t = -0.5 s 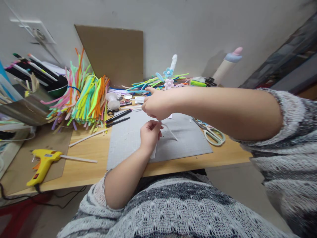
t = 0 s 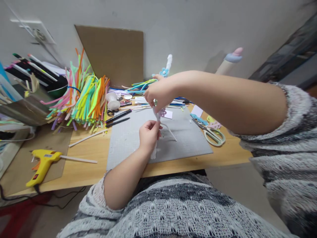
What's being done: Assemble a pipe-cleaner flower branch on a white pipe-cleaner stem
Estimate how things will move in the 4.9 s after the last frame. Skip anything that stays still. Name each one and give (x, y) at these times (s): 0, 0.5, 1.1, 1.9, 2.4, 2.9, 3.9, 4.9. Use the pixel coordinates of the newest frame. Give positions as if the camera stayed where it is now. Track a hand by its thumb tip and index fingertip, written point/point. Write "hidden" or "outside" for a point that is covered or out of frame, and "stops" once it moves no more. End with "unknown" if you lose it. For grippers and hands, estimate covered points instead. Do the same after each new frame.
pastel pipe-cleaner flower branch with white stem: (159, 106) (165, 87) (162, 83) (161, 109) (164, 108) (160, 108) (161, 94) (183, 97)
left hand: (160, 121)/(160, 127) (161, 122)/(159, 127) (159, 121)/(158, 126) (159, 122)/(159, 127) (160, 123)/(159, 127) (160, 122)/(159, 128) (160, 120)/(159, 124) (163, 117)/(164, 120)

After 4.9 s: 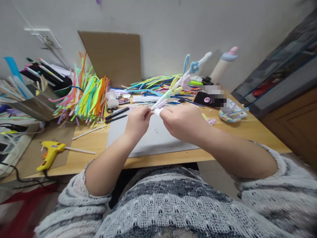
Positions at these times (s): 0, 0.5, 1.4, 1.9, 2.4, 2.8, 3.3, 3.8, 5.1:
pastel pipe-cleaner flower branch with white stem: (168, 95) (183, 116) (159, 88) (155, 89) (174, 85) (176, 89) (156, 90) (157, 93) (159, 95)
left hand: (153, 113)/(153, 116) (159, 123)/(162, 121) (154, 113)/(152, 117) (153, 111)/(151, 115) (151, 113)/(151, 115) (151, 115)/(152, 116) (150, 110)/(149, 115) (155, 114)/(153, 118) (156, 117)/(155, 120)
right hand: (166, 118)/(165, 120) (151, 100)/(161, 101) (162, 120)/(159, 114) (163, 105)/(161, 101) (152, 106)/(151, 110) (149, 109)/(152, 110) (164, 93)/(160, 92) (153, 112)/(152, 117) (155, 114)/(154, 117)

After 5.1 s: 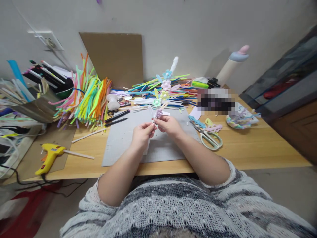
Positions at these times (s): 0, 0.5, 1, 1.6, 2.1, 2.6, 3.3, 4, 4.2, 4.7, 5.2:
pastel pipe-cleaner flower branch with white stem: (160, 100) (151, 94) (168, 102) (170, 115) (151, 88) (170, 101) (173, 122) (148, 89) (150, 93) (156, 94) (165, 98)
left hand: (156, 123)/(155, 126) (151, 120)/(149, 122) (145, 120)/(148, 120) (151, 122)/(154, 120) (145, 119)/(144, 119) (148, 121)/(150, 120) (154, 124)/(154, 126) (144, 115)/(143, 119) (150, 116)/(149, 122) (156, 119)/(153, 119) (154, 123)/(155, 121)
right hand: (155, 120)/(155, 123) (156, 122)/(153, 123) (155, 124)/(154, 126) (154, 109)/(154, 113) (151, 124)/(147, 121) (156, 124)/(153, 126) (157, 112)/(162, 116) (161, 117)/(158, 118) (154, 123)/(153, 120) (160, 120)/(159, 122) (156, 124)/(153, 127)

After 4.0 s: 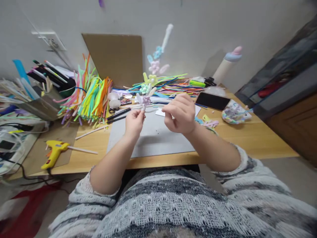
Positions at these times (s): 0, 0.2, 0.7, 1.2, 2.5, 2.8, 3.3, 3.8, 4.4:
pastel pipe-cleaner flower branch with white stem: (149, 86) (151, 90) (156, 92) (165, 95) (151, 97) (150, 96) (148, 98) (145, 100) (145, 100)
left hand: (146, 111)/(145, 115) (151, 112)/(150, 117) (157, 114)/(154, 115) (155, 118)/(156, 116) (156, 115)/(153, 117) (155, 115)/(154, 119) (148, 111)/(144, 109) (148, 110)/(147, 112) (148, 110)/(148, 111)
right hand: (162, 110)/(158, 111) (155, 117)/(153, 115) (160, 115)/(159, 118) (157, 119)/(154, 122) (155, 115)/(154, 122) (156, 115)/(155, 121) (154, 117)/(154, 124) (152, 121)/(152, 127) (152, 121)/(152, 127)

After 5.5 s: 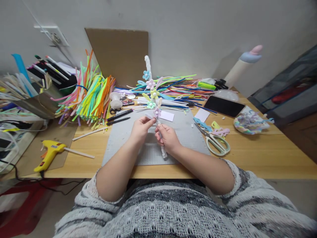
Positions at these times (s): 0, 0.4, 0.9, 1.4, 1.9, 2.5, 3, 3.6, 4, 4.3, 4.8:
pastel pipe-cleaner flower branch with white stem: (154, 102) (151, 103) (147, 106) (147, 106) (149, 104) (155, 99) (153, 102) (156, 101) (154, 102) (154, 102) (149, 102)
left hand: (156, 119)/(156, 120) (156, 117)/(153, 115) (153, 117)/(150, 118) (152, 116)/(149, 118) (153, 115)/(150, 115) (133, 110)/(142, 111) (147, 116)/(151, 118) (156, 128)/(155, 118) (160, 124)/(157, 123) (159, 123)/(157, 124) (160, 125)/(157, 129)

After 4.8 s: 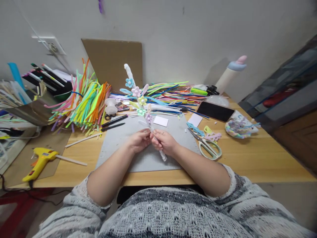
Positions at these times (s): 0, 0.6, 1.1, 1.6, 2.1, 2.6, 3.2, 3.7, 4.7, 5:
pastel pipe-cleaner flower branch with white stem: (142, 109) (134, 113) (132, 116) (136, 112) (137, 114) (140, 109) (140, 107) (139, 110) (142, 106) (137, 107)
left hand: (153, 131)/(150, 135) (152, 136)/(150, 136) (146, 128)/(150, 129) (150, 128)/(150, 130) (154, 133)/(151, 127) (152, 133)/(152, 133) (150, 130)/(149, 130) (149, 132)/(150, 133) (151, 130)/(152, 130) (152, 131)/(152, 133)
right hand: (152, 132)/(152, 137) (150, 138)/(146, 143) (147, 138)/(145, 142) (150, 132)/(150, 136) (151, 133)/(151, 135) (153, 131)/(152, 130) (154, 131)/(153, 130) (152, 131)/(153, 131) (153, 128)/(154, 131) (153, 131)/(153, 134)

